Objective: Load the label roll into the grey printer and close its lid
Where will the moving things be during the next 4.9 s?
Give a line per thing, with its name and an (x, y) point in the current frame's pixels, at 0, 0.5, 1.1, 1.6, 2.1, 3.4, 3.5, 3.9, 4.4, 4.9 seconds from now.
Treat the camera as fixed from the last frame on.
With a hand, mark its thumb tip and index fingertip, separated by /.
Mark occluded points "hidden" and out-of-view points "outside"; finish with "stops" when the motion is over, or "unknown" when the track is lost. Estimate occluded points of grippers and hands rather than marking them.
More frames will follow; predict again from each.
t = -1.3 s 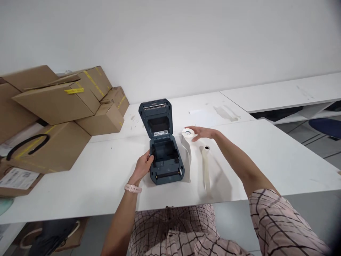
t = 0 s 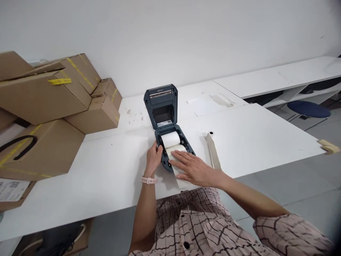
grey label printer with hinged lid: (168, 134) (168, 133) (169, 134) (171, 136) (175, 144) (176, 144) (176, 144) (176, 144) (176, 144) (172, 133)
left hand: (161, 145)/(164, 143) (162, 145)/(160, 141) (162, 148)/(160, 145) (153, 158)/(151, 154) unknown
right hand: (177, 177)/(170, 161) (175, 179)/(169, 162) (181, 184)/(170, 164) (176, 78)/(165, 86) (186, 147)/(191, 135) (187, 152)/(187, 139) (184, 155)/(181, 145) (187, 159)/(187, 144) (198, 156)/(192, 142) (178, 105)/(178, 90)

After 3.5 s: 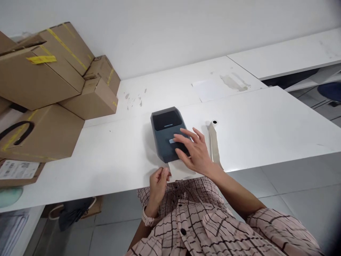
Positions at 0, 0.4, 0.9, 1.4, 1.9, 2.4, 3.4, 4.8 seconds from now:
grey label printer with hinged lid: (170, 134) (170, 134) (171, 136) (166, 124) (166, 122) (166, 125) (167, 124) (165, 122)
large white label roll: (168, 129) (168, 129) (168, 129) (168, 129) (168, 128) (176, 124) (194, 117) (194, 117)
small white paper roll: (214, 125) (214, 125) (214, 125) hidden hidden hidden (215, 122) (168, 135)
left hand: (167, 167)/(168, 178) (159, 154)/(150, 142) (156, 155)/(152, 141) (152, 130)/(146, 124) (157, 137)/(158, 133) (157, 137)/(157, 132) (157, 137)/(158, 131) (163, 135)/(156, 129)
right hand: (179, 148)/(175, 138) (182, 153)/(182, 137) (194, 150)/(189, 134) (174, 90)/(176, 68) (162, 121)/(154, 107) (183, 135)/(163, 114) (220, 127)/(211, 124) (178, 152)/(169, 148)

